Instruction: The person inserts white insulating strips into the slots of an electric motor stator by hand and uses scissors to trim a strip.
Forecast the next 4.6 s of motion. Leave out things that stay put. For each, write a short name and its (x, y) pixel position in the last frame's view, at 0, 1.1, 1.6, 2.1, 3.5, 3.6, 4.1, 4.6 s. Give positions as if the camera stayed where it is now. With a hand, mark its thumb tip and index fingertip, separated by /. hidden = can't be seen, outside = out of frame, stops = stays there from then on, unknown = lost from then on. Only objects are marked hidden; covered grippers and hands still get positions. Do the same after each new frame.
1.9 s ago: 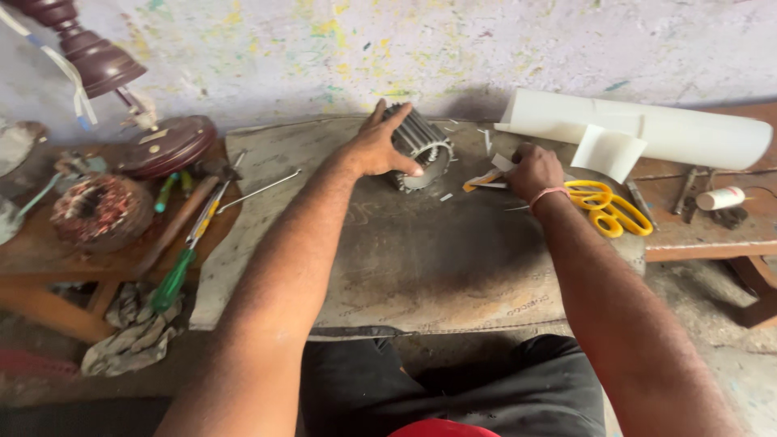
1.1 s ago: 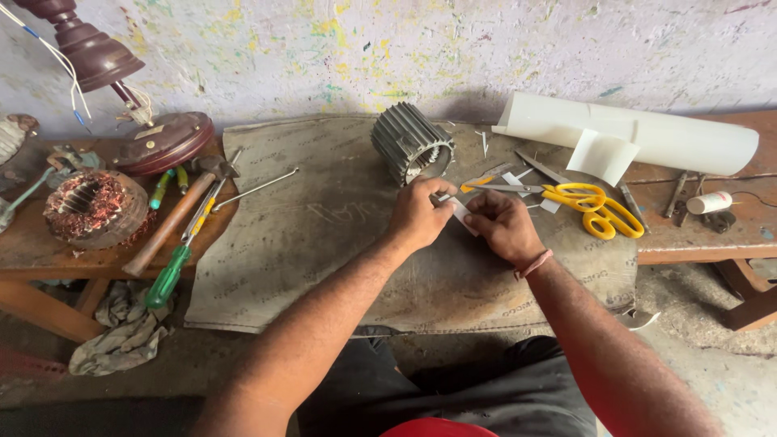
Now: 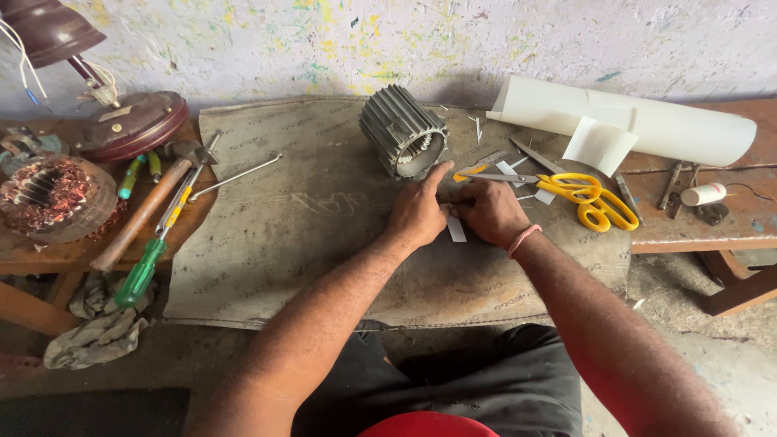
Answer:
white insulating strip: (455, 226) (457, 229) (457, 222) (467, 225) (462, 216) (461, 216) (457, 208) (455, 208)
small yellow-handled scissors: (546, 182) (546, 182) (559, 179) (590, 205) (557, 227) (554, 228) (548, 213) (544, 224)
left hand: (443, 205)/(448, 160) (442, 209)/(451, 197) (448, 220)/(446, 207) (463, 213)/(447, 155) (448, 229)/(452, 173) (448, 229)/(452, 172) (454, 232)/(431, 166) (433, 218)/(461, 171)
right hand: (454, 211)/(456, 198) (460, 217)/(453, 212) (525, 175)/(510, 167) (513, 179)/(505, 182) (467, 214)/(484, 212) (467, 211)/(482, 211) (480, 216)/(466, 202) (483, 222)/(456, 206)

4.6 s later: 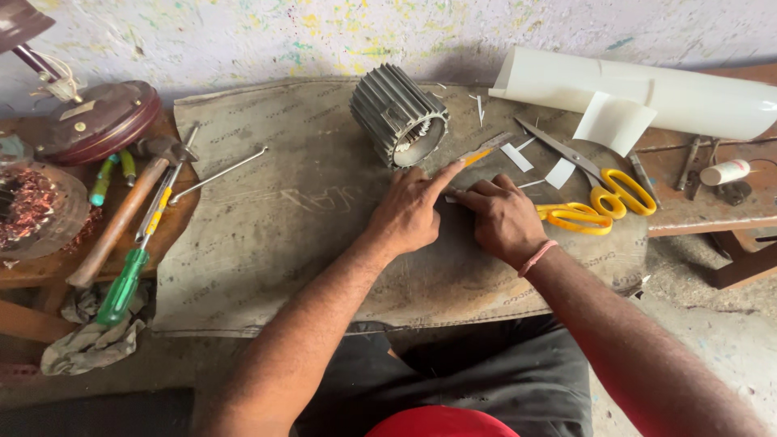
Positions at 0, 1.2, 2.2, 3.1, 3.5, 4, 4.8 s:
grey finned motor stator: (398, 115) (398, 115) (395, 111) (413, 93) stops
white insulating strip: (450, 198) (462, 182) hidden (410, 120) hidden hidden hidden
small yellow-handled scissors: (546, 212) (563, 181) stops
left hand: (427, 209)/(456, 158) (444, 188)/(449, 175) (395, 168)/(367, 116) (394, 128)/(383, 83) (398, 133)/(385, 85) stops
right hand: (481, 211)/(452, 195) (505, 203)/(491, 193) (416, 165)/(412, 152) (421, 147)/(417, 136) (414, 136)/(411, 130) (420, 146)/(413, 129) (423, 148)/(412, 130)

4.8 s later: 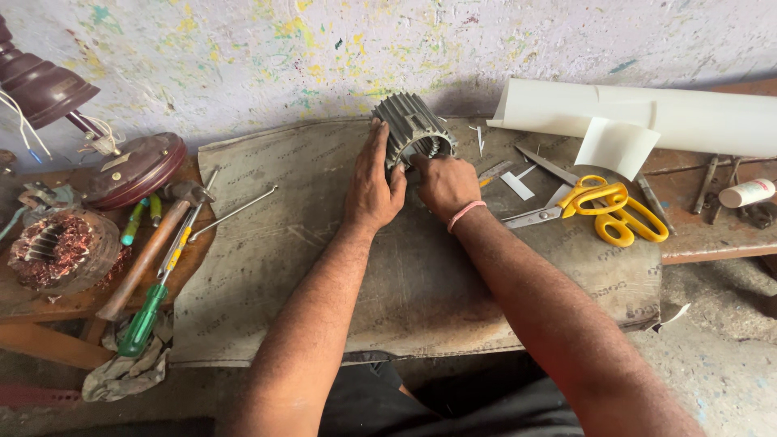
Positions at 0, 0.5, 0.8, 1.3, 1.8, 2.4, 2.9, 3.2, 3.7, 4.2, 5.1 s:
grey finned motor stator: (413, 130) (414, 130) (413, 129) (414, 127) (411, 130) (406, 130) (405, 131) (401, 131) (380, 150) stops
small yellow-handled scissors: (565, 208) (565, 208) (565, 208) (565, 208) (565, 208) (565, 208) (565, 208) (565, 208) (565, 208) (542, 200) (487, 214)
left hand: (399, 167)/(380, 124) (398, 166)/(381, 124) (398, 166)/(380, 125) (399, 166)/(381, 124) (399, 168)/(379, 124) (395, 164)/(378, 125) (395, 164)/(380, 126) (400, 169)/(382, 125) (417, 184)/(423, 169) (412, 180)/(412, 173) (417, 163)/(419, 157)
right hand: (423, 180)/(413, 163) (419, 178)/(412, 164) (408, 177)/(408, 164) (413, 174)/(406, 157) (428, 182)/(414, 150) (428, 179)/(414, 151) (418, 175)/(414, 155) (411, 166)/(417, 151) (445, 193)/(446, 175) (567, 200)/(556, 178) (603, 204)/(605, 176)

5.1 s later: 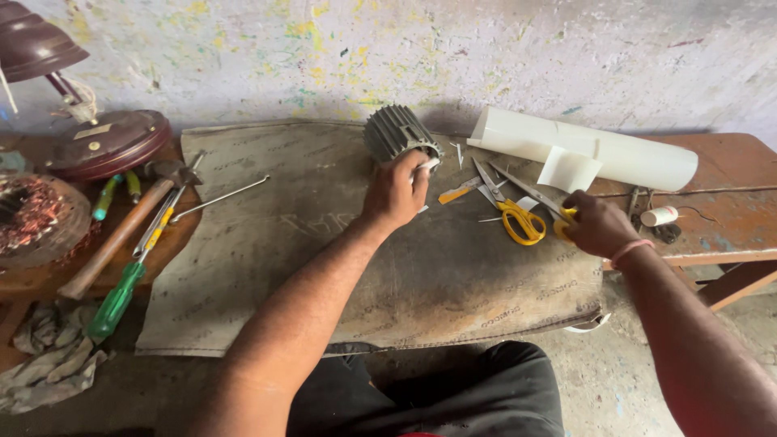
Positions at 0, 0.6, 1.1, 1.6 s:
white insulating strip: (427, 165) (431, 123) (439, 111) (447, 103)
large yellow-handled scissors: (554, 208) (484, 208) (470, 204) (472, 204)
left hand: (424, 170)/(426, 164) (434, 125)/(431, 133) (439, 113)/(437, 120) (447, 109)/(444, 116)
right hand: (564, 226)/(566, 204) (501, 247)/(484, 206) (482, 241)/(474, 203) (480, 242)/(475, 204)

